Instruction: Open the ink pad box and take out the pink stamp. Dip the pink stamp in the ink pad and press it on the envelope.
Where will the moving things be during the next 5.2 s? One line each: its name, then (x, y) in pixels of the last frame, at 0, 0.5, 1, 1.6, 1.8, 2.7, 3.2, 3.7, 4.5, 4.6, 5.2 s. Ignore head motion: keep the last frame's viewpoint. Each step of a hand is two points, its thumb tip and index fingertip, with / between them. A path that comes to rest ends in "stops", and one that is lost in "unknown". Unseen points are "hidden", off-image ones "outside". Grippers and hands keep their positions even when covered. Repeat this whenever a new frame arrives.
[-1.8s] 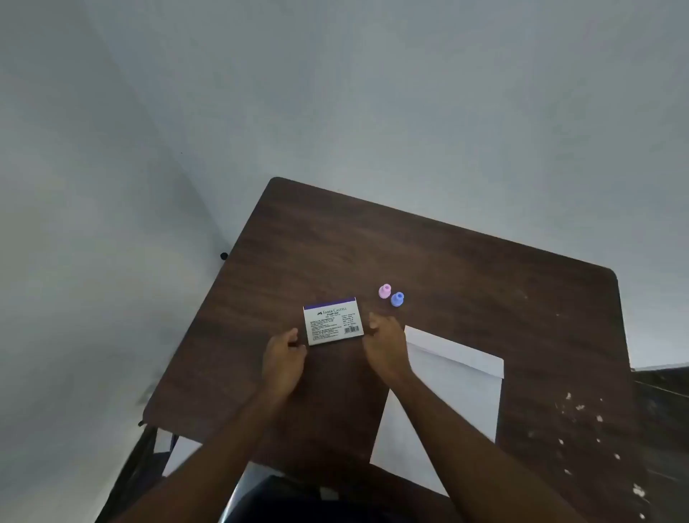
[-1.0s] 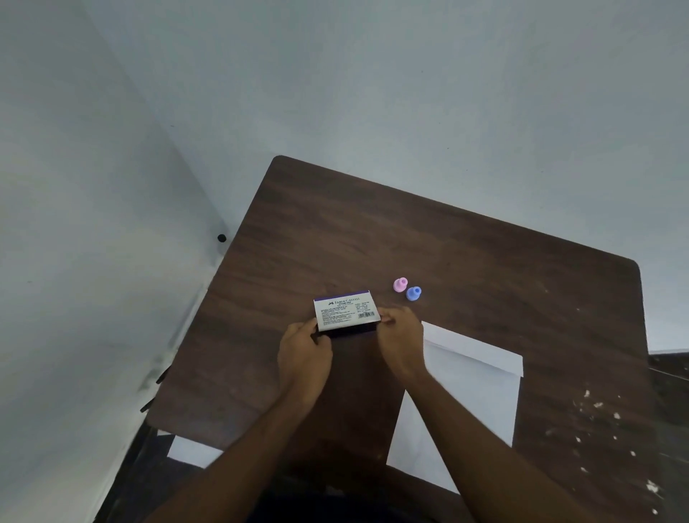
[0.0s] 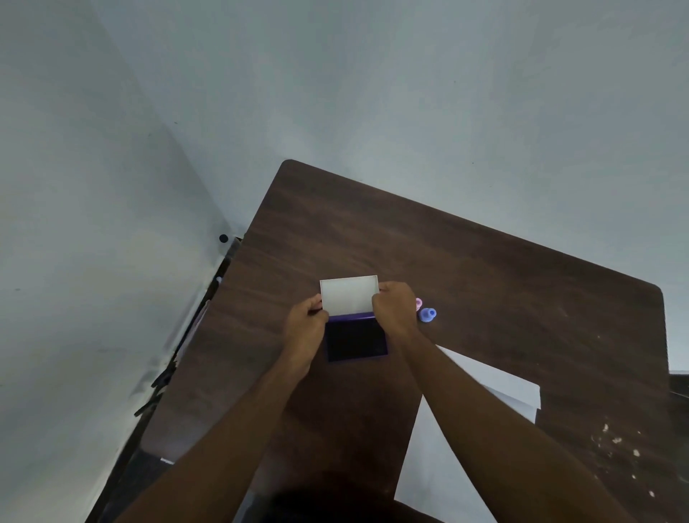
small pink stamp: (419, 304) (417, 304) (415, 304) (421, 318) (420, 321) (424, 333) (415, 327) (417, 320) (405, 330) (404, 330) (391, 334)
pink stamp cap: hidden hidden hidden (413, 318) (411, 322) (405, 328) (354, 326) (311, 331) stops
left hand: (323, 313)/(320, 293) (332, 316)/(339, 301) (354, 320)/(366, 316) (391, 317)/(398, 321) (415, 319)/(414, 315) (411, 334)/(411, 325) (356, 333)/(357, 314) (311, 341)/(309, 319) (403, 354)/(382, 316) (403, 354)/(383, 319) (389, 357)/(366, 313)
right hand: (382, 300)/(375, 306) (404, 291)/(400, 287) (416, 299)/(420, 301) (422, 311)/(423, 314) (423, 318)/(422, 320) (424, 329)/(422, 326) (422, 333)/(413, 319) (425, 330)/(408, 313) (413, 335)/(393, 322) (411, 336)/(392, 323) (404, 337)/(386, 328)

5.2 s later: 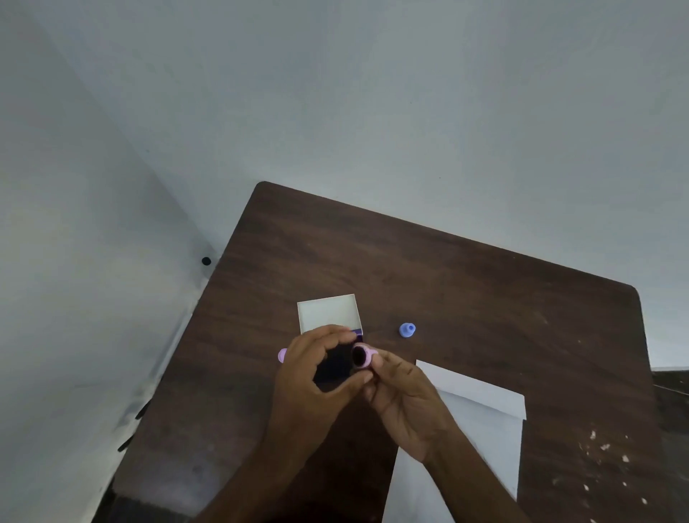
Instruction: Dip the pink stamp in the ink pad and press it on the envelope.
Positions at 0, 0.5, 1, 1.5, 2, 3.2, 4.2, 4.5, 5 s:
small pink stamp: (364, 356) (355, 360) (349, 359) (348, 357) (422, 395) (431, 372) (428, 370) (428, 370) (456, 396)
left hand: (362, 380)/(338, 335) (345, 388)/(327, 332) (346, 380)/(331, 338) (345, 383)/(331, 338) (355, 387)/(341, 339) (413, 410)/(404, 374) (412, 415)/(406, 381) (415, 410)/(410, 375) (417, 408)/(413, 372)
right hand: (375, 359)/(359, 349) (349, 359)/(355, 359) (346, 359)/(354, 354) (347, 364)/(353, 354) (415, 390)/(416, 399) (426, 366)/(431, 375) (421, 365)/(430, 376) (421, 365)/(429, 376) (446, 389)/(455, 400)

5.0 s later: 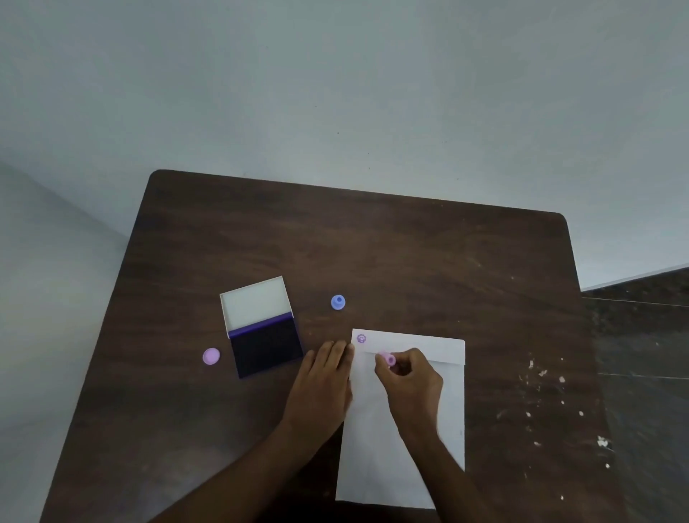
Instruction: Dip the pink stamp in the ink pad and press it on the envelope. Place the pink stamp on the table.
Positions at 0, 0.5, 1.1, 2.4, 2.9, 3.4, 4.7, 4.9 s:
small pink stamp: (389, 359) (390, 365) (269, 374) (225, 358) (215, 365) (214, 368) (243, 353) (283, 318)
pink stamp cap: (211, 356) (211, 356) (211, 356) (204, 364) (199, 372) (218, 369) (246, 352) (280, 320)
left hand: (355, 378)/(348, 343) (348, 381)/(339, 348) (200, 400)/(201, 387) (210, 372)/(201, 358) (214, 379)/(190, 369) (221, 384)/(213, 360) (229, 385)/(216, 350) (235, 388)/(227, 357)
right hand: (379, 354)/(388, 364) (382, 358)/(390, 367) (275, 369)/(273, 373) (233, 356)/(232, 356) (224, 362)/(223, 357) (210, 368)/(217, 362) (253, 349)/(253, 347) (280, 315)/(291, 313)

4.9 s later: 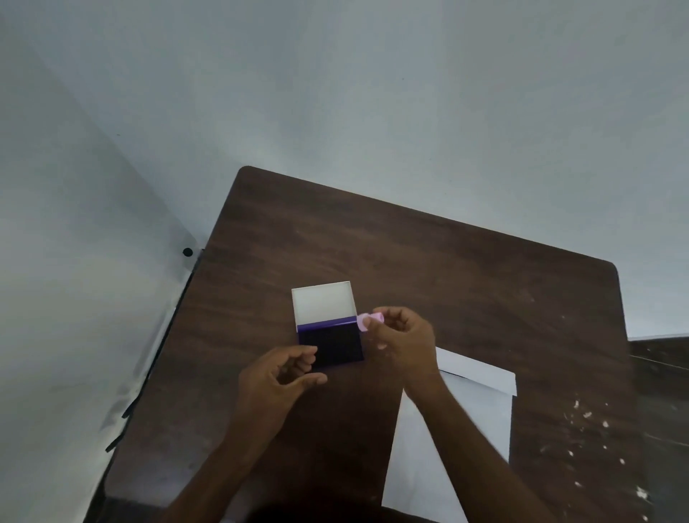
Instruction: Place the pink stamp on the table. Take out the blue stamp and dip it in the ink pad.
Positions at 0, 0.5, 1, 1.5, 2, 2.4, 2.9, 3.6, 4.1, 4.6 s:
small pink stamp: (372, 320) (383, 305) stops
small blue stamp: (399, 314) (399, 314) (399, 314) (400, 313) (401, 325) (397, 337) (393, 332) (396, 331) (396, 328) (339, 349)
blue stamp cap: hidden hidden hidden hidden (393, 325) (388, 334) (370, 333) (276, 356) stops
left hand: (325, 379)/(317, 349) (363, 345)/(356, 326) (357, 347)/(350, 327) (364, 353)/(360, 335) (383, 338)/(372, 313) (379, 342)/(367, 324) (370, 343)/(365, 319) (275, 368)/(268, 344) (286, 360)/(272, 339) (315, 376)/(297, 320)
right hand: (364, 318)/(372, 317) (385, 298)/(384, 306) (391, 309)/(402, 299) (395, 309)/(401, 307) (412, 324)/(405, 322) (407, 333)/(396, 330) (398, 331)/(384, 326) (388, 327)/(371, 329) (392, 328)/(377, 327) (332, 349)/(340, 355)

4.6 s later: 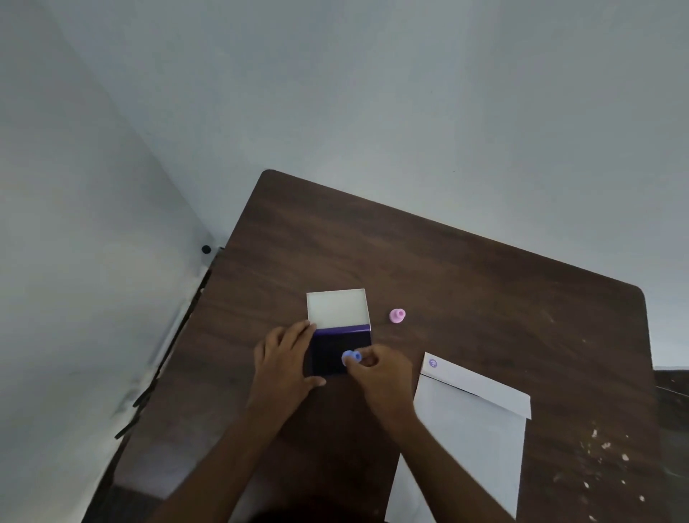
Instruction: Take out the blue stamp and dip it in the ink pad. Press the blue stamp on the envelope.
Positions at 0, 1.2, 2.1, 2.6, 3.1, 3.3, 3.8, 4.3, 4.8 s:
small blue stamp: (352, 357) (358, 365) (451, 369) (447, 372) (449, 373) (448, 373) (447, 371) (444, 370) (474, 381)
left hand: (326, 382)/(311, 324) (329, 386)/(315, 322) (435, 362)/(421, 348) (436, 367)/(419, 349) (437, 366)/(417, 352) (439, 365)/(418, 354) (439, 366)/(419, 353) (438, 366)/(419, 357) (439, 369)/(432, 347)
right hand: (344, 356)/(352, 362) (353, 369)/(356, 372) (442, 365)/(453, 372) (439, 369)/(446, 375) (442, 370)/(448, 374) (440, 369)/(447, 374) (441, 369)/(447, 375) (435, 366)/(440, 374) (462, 377)/(474, 386)

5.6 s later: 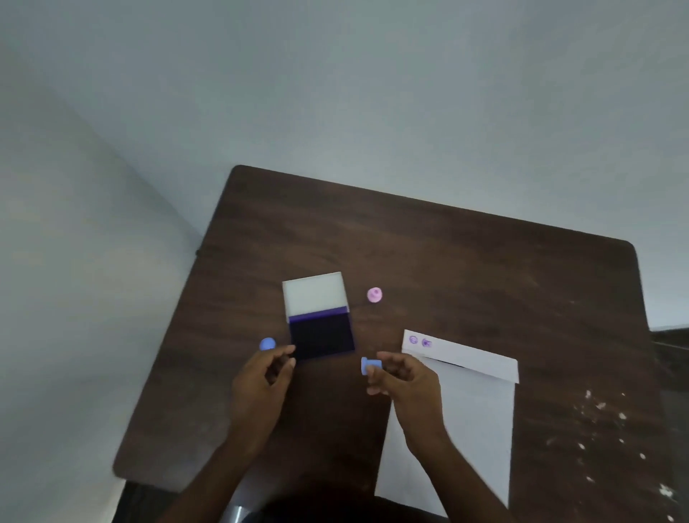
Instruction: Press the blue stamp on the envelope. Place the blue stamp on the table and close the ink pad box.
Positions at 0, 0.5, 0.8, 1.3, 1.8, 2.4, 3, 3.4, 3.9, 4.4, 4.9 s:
small blue stamp: (371, 366) (313, 356) (311, 353) (292, 354) (294, 351) (291, 348) (292, 350) (298, 346) (338, 339) (404, 307) (397, 300)
blue stamp cap: (267, 344) (267, 344) (270, 345) (284, 361) (284, 354) (285, 349) (289, 349) (294, 345) (334, 339) (397, 308) hidden
left hand: (293, 364)/(295, 349) (275, 360)/(261, 334) (275, 350)/(266, 338) (287, 371)/(279, 351) (287, 368)/(267, 322) (287, 363)/(273, 329) (288, 356)/(267, 311) (279, 368)/(267, 326) (305, 344)/(302, 325) (346, 331)/(347, 313) (346, 327)/(347, 311)
right hand: (370, 367)/(376, 357) (322, 357)/(316, 350) (317, 356)/(312, 350) (301, 354)/(299, 349) (293, 352)/(300, 340) (290, 351)/(300, 342) (294, 352)/(298, 345) (305, 346)/(304, 343) (346, 336)/(341, 332) (406, 303)/(410, 303) (391, 299)/(399, 295)

